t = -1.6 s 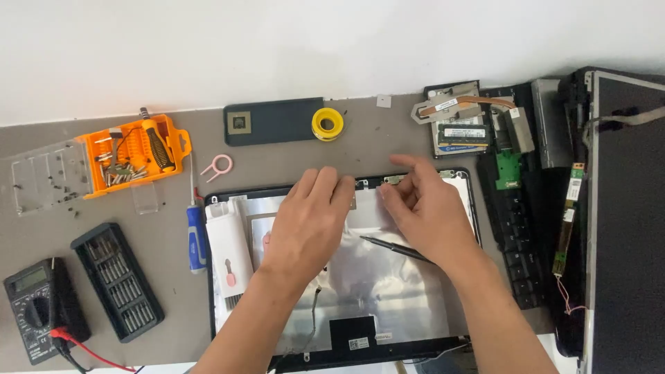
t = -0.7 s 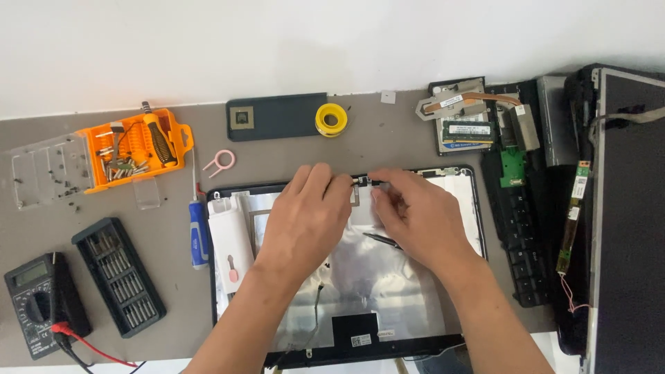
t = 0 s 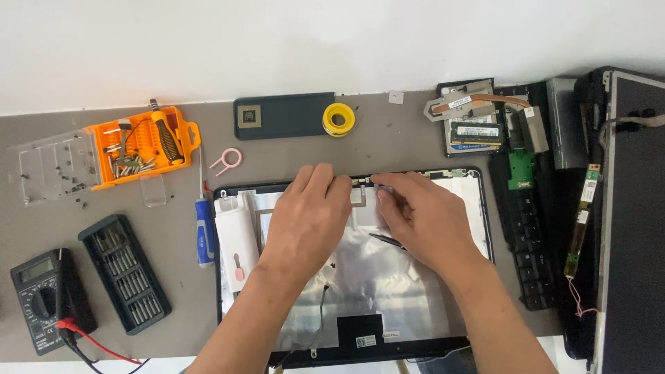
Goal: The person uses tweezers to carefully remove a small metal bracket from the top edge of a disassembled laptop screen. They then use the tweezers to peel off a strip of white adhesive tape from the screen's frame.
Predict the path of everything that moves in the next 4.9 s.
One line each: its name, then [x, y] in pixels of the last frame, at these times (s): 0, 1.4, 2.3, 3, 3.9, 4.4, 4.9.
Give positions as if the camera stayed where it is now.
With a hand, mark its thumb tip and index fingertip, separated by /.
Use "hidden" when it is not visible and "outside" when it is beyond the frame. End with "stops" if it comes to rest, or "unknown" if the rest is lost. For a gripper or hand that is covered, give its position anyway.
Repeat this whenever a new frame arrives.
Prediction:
left hand: [341, 192]/[339, 189] [341, 194]/[339, 188] [322, 196]/[317, 199] [282, 211]/[281, 208] [285, 186]/[289, 185] [290, 185]/[298, 185] [293, 186]/[298, 184]
right hand: [382, 193]/[376, 182] [372, 192]/[369, 186] [388, 187]/[385, 176] [394, 180]/[390, 168] [391, 183]/[389, 168] stops

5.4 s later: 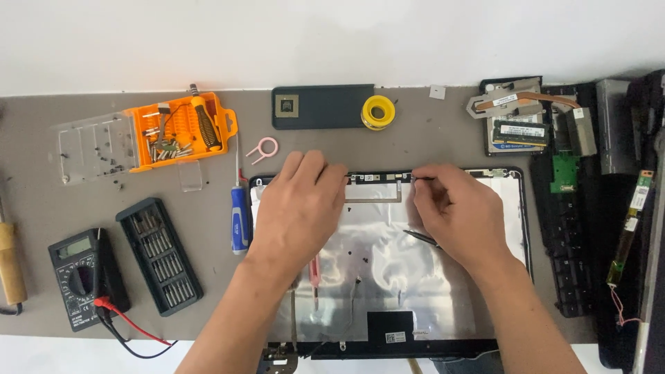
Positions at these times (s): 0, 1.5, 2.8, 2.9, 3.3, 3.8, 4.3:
left hand: [340, 178]/[336, 174] [383, 186]/[389, 182] [387, 189]/[387, 181] [386, 190]/[387, 182] [384, 189]/[386, 182] [323, 210]/[324, 206] [277, 182]/[274, 179]
right hand: [422, 183]/[417, 178] [422, 186]/[423, 176] [423, 184]/[416, 180] [420, 183]/[415, 179] [420, 185]/[416, 181] [426, 194]/[419, 191] [406, 243]/[414, 243]

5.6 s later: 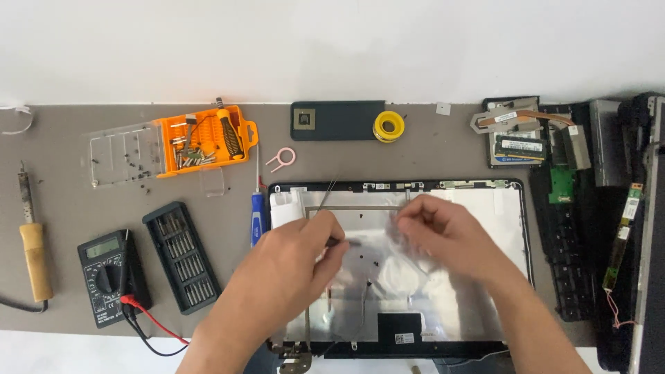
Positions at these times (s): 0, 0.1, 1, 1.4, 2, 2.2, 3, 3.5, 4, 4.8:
dark gray precision screwdriver: [332, 242] [330, 235] [339, 221] [346, 223] [352, 227] [351, 227] [350, 221] [330, 195] stops
tiny black screw: [362, 216] [362, 216] hidden hidden hidden hidden hidden [373, 194] [371, 203] [373, 203]
left hand: [338, 247]/[328, 248] [335, 240]/[326, 243] [352, 225]/[345, 222] [358, 227]/[354, 225] [366, 231]/[360, 229] [366, 231]/[362, 229] [368, 225]/[362, 221] [346, 202]/[334, 186] [342, 202]/[331, 188] [350, 205]/[340, 194]
right hand: [405, 227]/[397, 230] [401, 225]/[396, 231] [390, 229]/[383, 212] [390, 225]/[378, 210] [391, 224]/[379, 217] [388, 226]/[381, 224] [388, 226]/[383, 224] [391, 226]/[382, 204] [388, 224]/[382, 217] [390, 222]/[384, 215]

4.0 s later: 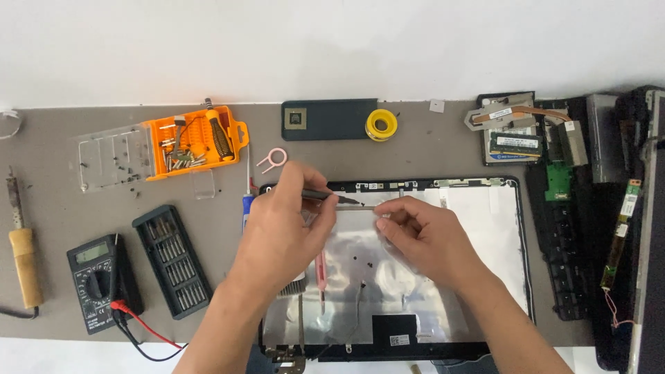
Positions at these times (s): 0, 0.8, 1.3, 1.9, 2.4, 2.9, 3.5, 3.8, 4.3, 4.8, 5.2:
dark gray precision screwdriver: [318, 195] [322, 198] [339, 205] [339, 205] [344, 200] [350, 192] [323, 171] [329, 170] [334, 169] stops
left hand: [332, 204]/[320, 190] [340, 207]/[329, 196] [346, 210]/[332, 201] [346, 211]/[332, 201] [360, 214]/[333, 176] [362, 208]/[336, 163] [326, 180]/[317, 135] [333, 182]/[327, 136] [337, 180]/[334, 137] stops
right hand: [380, 225]/[375, 218] [383, 223]/[377, 216] [387, 221]/[378, 217] [381, 222]/[372, 218] [382, 222]/[372, 215] [382, 223]/[373, 219] [376, 194]/[376, 179] [376, 187]/[373, 178] stops

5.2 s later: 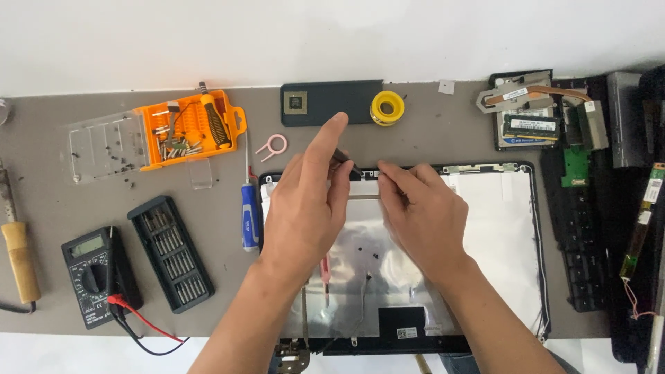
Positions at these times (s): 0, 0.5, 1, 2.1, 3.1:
dark gray precision screwdriver: [340, 157] [357, 167] [361, 155] hidden [368, 170]
left hand: [343, 166]/[341, 121] [349, 177]/[364, 140] [361, 163]/[372, 110] [366, 156]/[377, 108] [365, 182]/[357, 110]
right hand: [387, 177]/[381, 167] [388, 182]/[384, 167] [501, 146]/[501, 131] [492, 149]/[487, 137] [362, 192]/[364, 113]

